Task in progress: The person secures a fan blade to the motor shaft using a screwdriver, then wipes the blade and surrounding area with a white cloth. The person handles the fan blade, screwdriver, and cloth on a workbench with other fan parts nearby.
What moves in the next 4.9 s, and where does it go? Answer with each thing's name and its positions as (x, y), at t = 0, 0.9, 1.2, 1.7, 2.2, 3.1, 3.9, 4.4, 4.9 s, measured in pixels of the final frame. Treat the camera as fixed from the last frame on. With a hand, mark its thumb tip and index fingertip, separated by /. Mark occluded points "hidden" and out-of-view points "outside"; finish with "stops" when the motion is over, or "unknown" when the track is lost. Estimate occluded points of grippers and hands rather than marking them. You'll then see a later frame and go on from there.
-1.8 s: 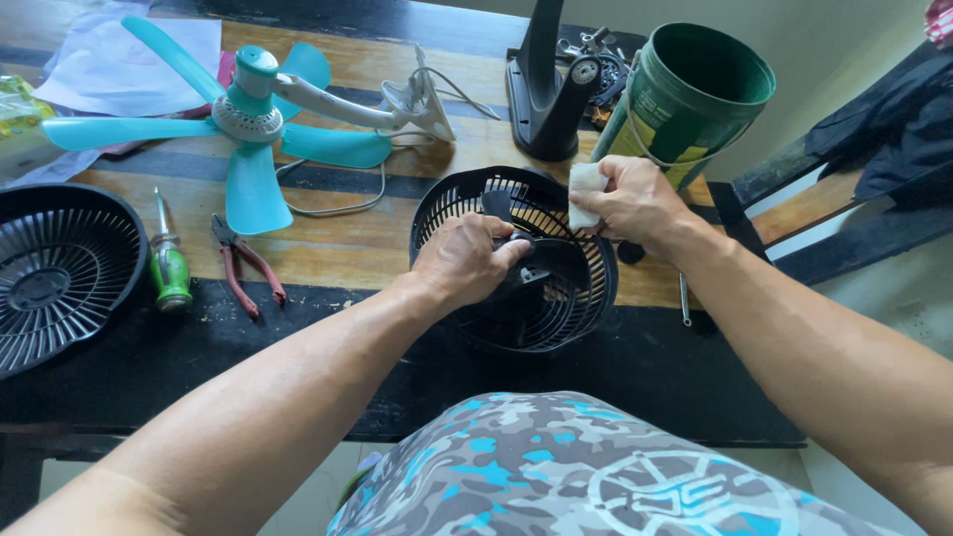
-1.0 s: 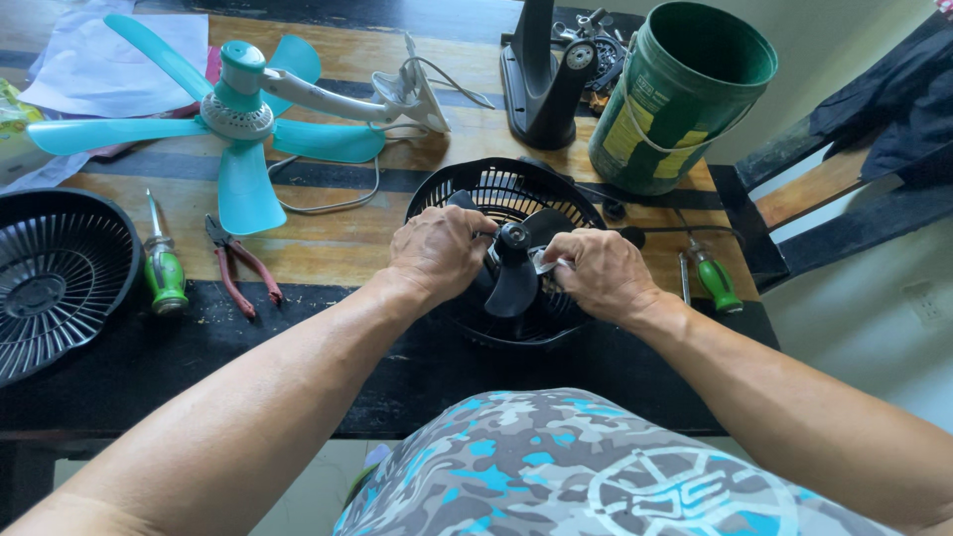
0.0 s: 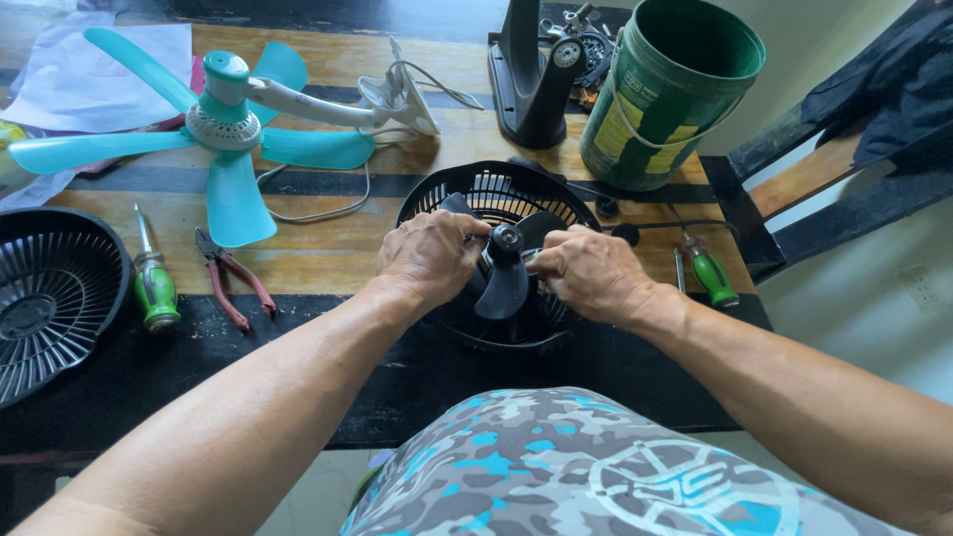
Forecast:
white cloth: (533, 261) (522, 265) (541, 254) (574, 234) (610, 214) hidden hidden (544, 253) (550, 203)
black three-blade fan propeller: (506, 246) (506, 237) (511, 234) (528, 231) (537, 234) (512, 248) (509, 249) (509, 254) (525, 252)
black rear fan guard with motor: (499, 256) (500, 251) (508, 252) (526, 246) (530, 245) (506, 263) stops
left hand: (483, 241)/(492, 232) (503, 287)/(485, 215) (501, 283)/(492, 211) (506, 268)/(505, 237) (508, 255)/(511, 236) (489, 268)/(484, 244) (483, 269)/(478, 250) (485, 269)/(481, 251) (526, 276)/(522, 231)
right hand: (542, 274)/(531, 272) (533, 275)/(532, 267) (521, 277)/(528, 272) (527, 277)/(529, 274) (606, 209)/(605, 207) (551, 259)/(534, 256) (539, 258)/(524, 254) (555, 246)/(549, 244) (554, 191)/(545, 187)

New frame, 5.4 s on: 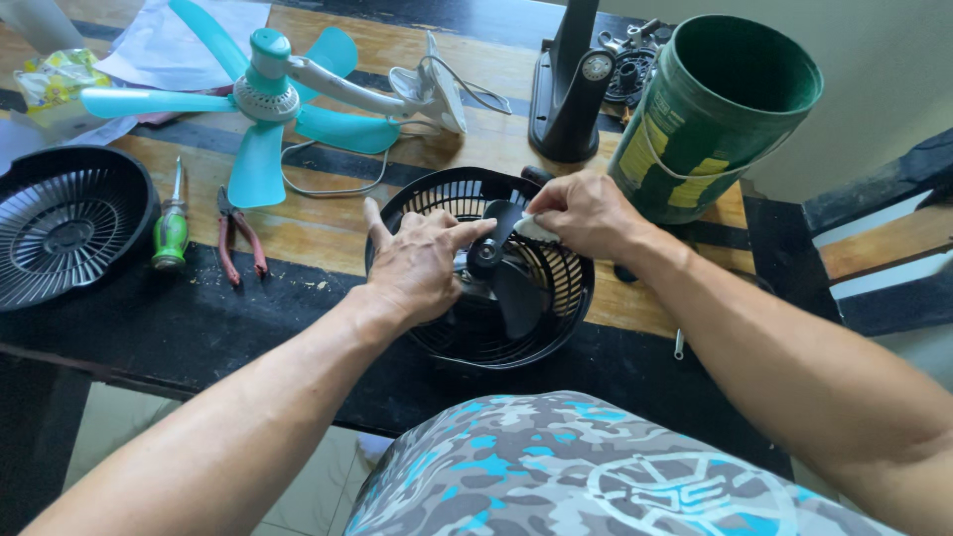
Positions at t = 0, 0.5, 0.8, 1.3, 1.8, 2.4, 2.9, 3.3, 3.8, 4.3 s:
white cloth: (533, 228) (524, 293) (528, 282) (526, 251) (512, 265) (498, 256) (494, 245) (498, 256) (500, 258) hidden
black three-blade fan propeller: (488, 256) (481, 233) stops
black rear fan guard with motor: (481, 266) (471, 236) stops
left hand: (449, 275)/(491, 224) (438, 235)/(492, 208) (439, 238)/(483, 210) (512, 296)/(476, 202) (485, 316)/(477, 206) (476, 314)/(477, 201) (477, 312)/(477, 200) (478, 313)/(479, 200) (479, 312)/(483, 199) (499, 316)/(480, 201)
right hand: (539, 218)/(531, 213) (527, 278)/(519, 276) (523, 268)/(517, 268) (528, 245)/(527, 239) (512, 255)/(505, 247) (510, 274)/(500, 268) (507, 250)/(496, 244) (519, 268)/(509, 265) (523, 276)/(512, 273) (520, 262)/(512, 257)

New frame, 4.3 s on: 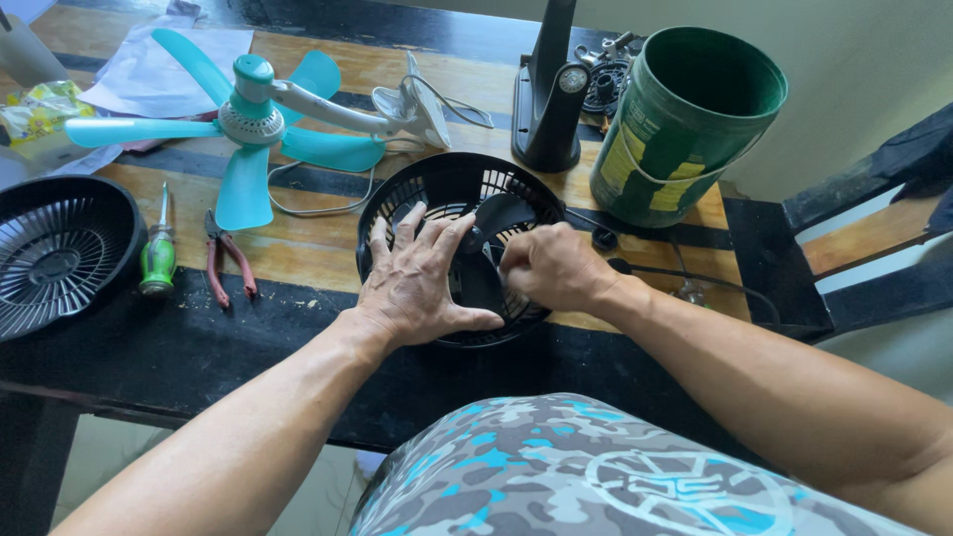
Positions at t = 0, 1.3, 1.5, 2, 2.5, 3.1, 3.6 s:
left hand: (494, 325)/(470, 212) (459, 259)/(474, 220) (457, 259)/(473, 220) (458, 257)/(475, 218) stops
right hand: (513, 270)/(505, 266) (506, 239)/(497, 235) (504, 248)/(492, 242) (514, 248)/(502, 244) (505, 249)/(494, 242) (516, 257)/(507, 250) (515, 254)/(511, 247)

